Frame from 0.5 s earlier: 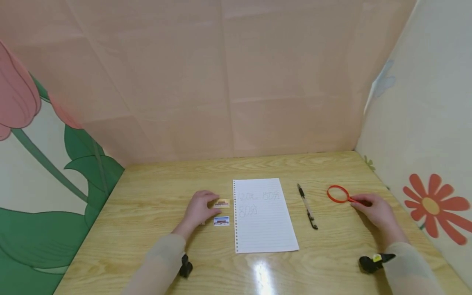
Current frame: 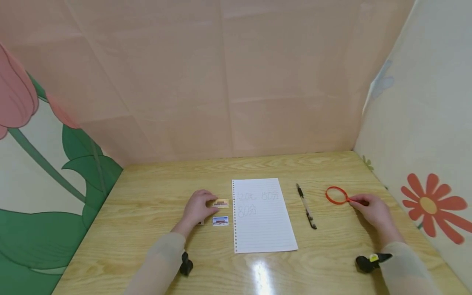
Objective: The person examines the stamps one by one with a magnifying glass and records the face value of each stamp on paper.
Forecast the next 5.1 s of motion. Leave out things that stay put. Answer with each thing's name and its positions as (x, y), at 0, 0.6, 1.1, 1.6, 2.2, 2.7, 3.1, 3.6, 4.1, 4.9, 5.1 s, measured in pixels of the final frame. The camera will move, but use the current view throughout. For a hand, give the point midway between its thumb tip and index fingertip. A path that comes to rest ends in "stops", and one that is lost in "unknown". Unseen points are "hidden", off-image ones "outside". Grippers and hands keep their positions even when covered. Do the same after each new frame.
red magnifying glass: (346, 199) (324, 194) (277, 197) (244, 201) (232, 202) (232, 202) (232, 202) (232, 203) (270, 198) (336, 193) (342, 193)
right hand: (359, 201) (336, 197) (290, 199) (257, 202) (245, 205) (244, 204) (246, 204) (246, 204) (283, 201) (348, 196) (354, 196)

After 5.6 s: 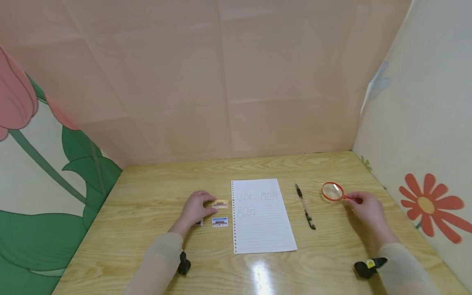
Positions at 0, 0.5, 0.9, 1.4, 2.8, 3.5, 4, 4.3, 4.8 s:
black and clear pen: (305, 206) (305, 206) (305, 206) (305, 206) (305, 207) (305, 207) (306, 206) (303, 207) (296, 210)
right hand: (355, 199) (355, 201) (353, 202) (344, 195) (309, 195) (308, 196) (309, 196) (306, 194) (298, 196)

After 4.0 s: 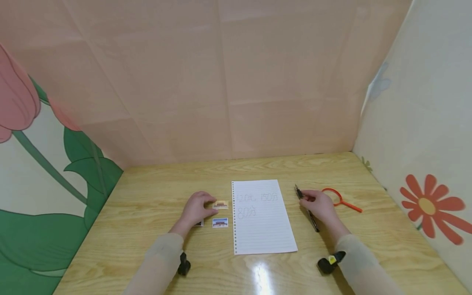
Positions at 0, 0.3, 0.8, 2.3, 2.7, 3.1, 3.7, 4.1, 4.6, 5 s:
black and clear pen: (307, 207) (303, 207) (296, 211) (292, 197) (286, 199) (282, 199) (283, 202) (286, 203) stops
left hand: (225, 206) (225, 206) (233, 206) (262, 223) stops
right hand: (310, 197) (307, 195) (298, 196) (282, 202) (279, 205) (277, 205) (277, 210) (279, 211) stops

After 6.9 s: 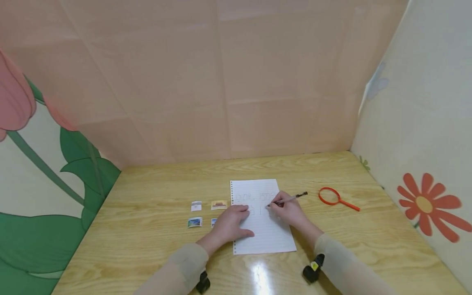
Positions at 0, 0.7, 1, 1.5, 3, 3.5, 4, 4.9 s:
black and clear pen: (287, 200) (288, 199) (292, 198) (291, 200) (296, 198) (297, 199) (300, 199) (303, 200)
right hand: (281, 206) (283, 204) (287, 204) (286, 206) (290, 204) (292, 204) (294, 203) (295, 204)

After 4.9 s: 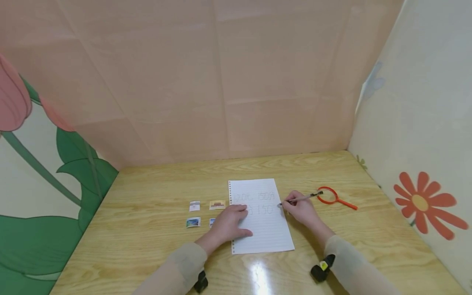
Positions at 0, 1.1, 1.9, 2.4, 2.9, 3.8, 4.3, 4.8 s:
black and clear pen: (301, 199) (298, 200) (302, 204) (304, 202) (310, 201) (310, 206) stops
right hand: (294, 204) (293, 205) (296, 209) (296, 206) (299, 202) (310, 193) (308, 193) (306, 193)

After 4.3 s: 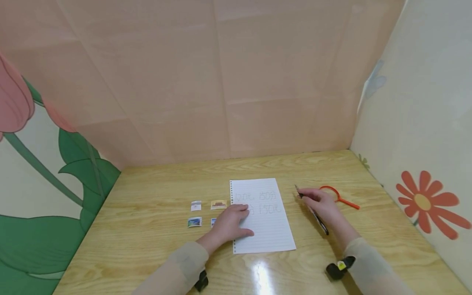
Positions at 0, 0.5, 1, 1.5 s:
black and clear pen: (312, 210) (309, 207) (302, 207) (302, 208)

